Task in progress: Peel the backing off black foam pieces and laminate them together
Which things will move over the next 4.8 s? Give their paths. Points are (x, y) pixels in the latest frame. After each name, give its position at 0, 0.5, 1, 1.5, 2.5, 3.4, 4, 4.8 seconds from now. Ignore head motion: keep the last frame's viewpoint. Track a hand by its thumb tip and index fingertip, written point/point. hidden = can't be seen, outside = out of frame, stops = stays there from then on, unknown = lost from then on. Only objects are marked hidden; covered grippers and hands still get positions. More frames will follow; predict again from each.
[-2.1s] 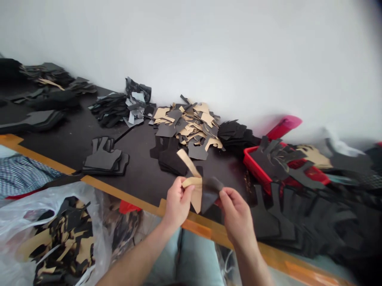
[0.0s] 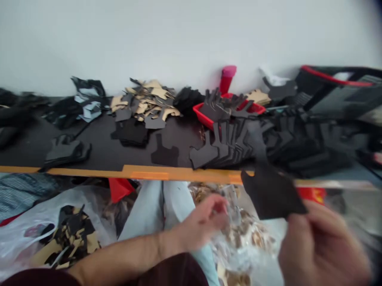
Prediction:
dark grey foam cutout: (270, 189) (157, 165) (162, 151) stops
left hand: (230, 222)/(232, 215) (137, 165)/(137, 158) (151, 154)/(153, 152) stops
right hand: (280, 210)/(280, 206) (174, 169)/(180, 161) (173, 152)/(174, 151) (173, 151)/(172, 149) (172, 152)/(171, 147) (171, 152)/(172, 149) stops

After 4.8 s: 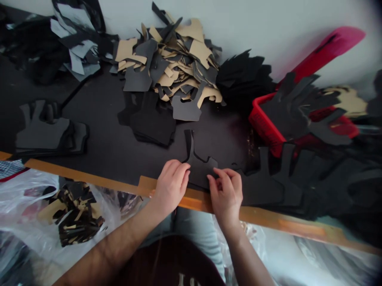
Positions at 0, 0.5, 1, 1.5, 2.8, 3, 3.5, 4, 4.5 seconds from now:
right hand: (213, 176)/(214, 170) (210, 176)/(212, 171) (209, 181)/(204, 173) (214, 178)/(211, 170) (214, 177)/(212, 170) (214, 177)/(212, 170) stops

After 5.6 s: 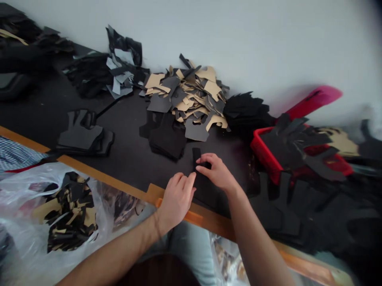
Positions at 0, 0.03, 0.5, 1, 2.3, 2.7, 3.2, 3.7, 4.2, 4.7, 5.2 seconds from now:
left hand: (193, 187)/(195, 174) (193, 187)/(195, 173) (193, 186)/(192, 170) (187, 188)/(186, 180) (194, 190)/(193, 187) stops
right hand: (197, 166)/(197, 163) (197, 167)/(197, 164) (200, 170)/(200, 167) (198, 171)/(198, 164) (200, 159)/(198, 158) (199, 158)/(198, 159) (201, 161)/(199, 160) (202, 171)/(203, 159) (204, 169)/(203, 159) (204, 170)/(202, 157) (203, 169)/(205, 155)

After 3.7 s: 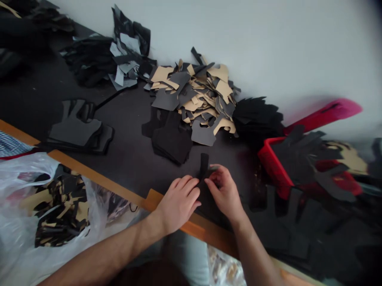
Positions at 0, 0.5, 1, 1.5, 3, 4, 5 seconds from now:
dark grey foam cutout: (208, 203) (206, 203) (206, 205) (208, 204) (210, 201) (204, 210) (207, 218)
black base cutout: (207, 203) (207, 203) (207, 203) (207, 203) (207, 203) (202, 205) (205, 211)
left hand: (198, 200)/(199, 195) (199, 201)/(201, 196) (198, 200)/(200, 196) (199, 200)/(199, 195) (200, 201)/(199, 194) (203, 188)/(196, 194) (199, 216)/(198, 203)
right hand: (208, 179)/(210, 167) (210, 178)/(210, 167) (210, 179)/(209, 164) (209, 177)/(212, 162) (210, 159)/(210, 155) (207, 191)/(214, 170) (222, 195)/(218, 187)

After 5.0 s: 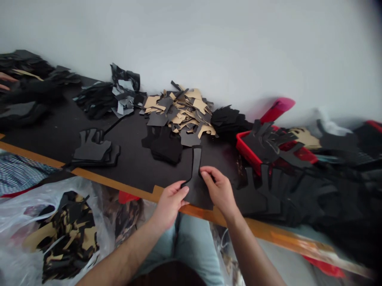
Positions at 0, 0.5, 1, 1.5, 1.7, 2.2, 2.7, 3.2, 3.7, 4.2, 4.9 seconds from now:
dark grey foam cutout: (198, 191) (194, 184) (194, 185) (191, 184) (192, 186) (188, 194) (186, 201) (195, 191) (191, 189) (131, 154) (93, 147)
black base cutout: (198, 191) (194, 184) (194, 185) (191, 184) (192, 186) (188, 194) (186, 201) (195, 191) (191, 189) (129, 154) (93, 148)
left hand: (191, 186)/(191, 183) (191, 189)/(186, 177) (188, 185)/(187, 180) (191, 193)/(185, 177) (187, 189)/(185, 178) (184, 182)/(180, 183) (170, 160)/(169, 172) (187, 185)/(186, 180) (186, 191)/(183, 184) (122, 159)/(115, 153) (149, 148)/(145, 139)
right hand: (205, 173)/(203, 170) (205, 180)/(208, 171) (207, 173)/(205, 172) (199, 179)/(205, 170) (204, 176)/(204, 171) (200, 182)/(198, 178) (201, 188)/(195, 183) (213, 182)/(208, 175) (200, 191)/(205, 176) (190, 188)/(194, 176) (190, 148)/(195, 138)

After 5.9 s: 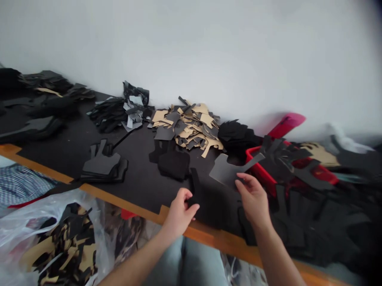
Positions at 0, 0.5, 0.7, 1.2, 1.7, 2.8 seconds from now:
dark grey foam cutout: (226, 172) (207, 168) (205, 166) (201, 164) (213, 168) (176, 171)
left hand: (196, 205)/(191, 198) (196, 205)/(197, 198) (191, 185)/(190, 177) (191, 169)/(193, 167) (198, 171)/(201, 170) (170, 167)/(166, 160)
right hand: (235, 179)/(236, 175) (215, 171)/(216, 168) (213, 169)/(214, 166) (212, 168)/(211, 165) (225, 170)/(222, 167) (195, 173)/(188, 166)

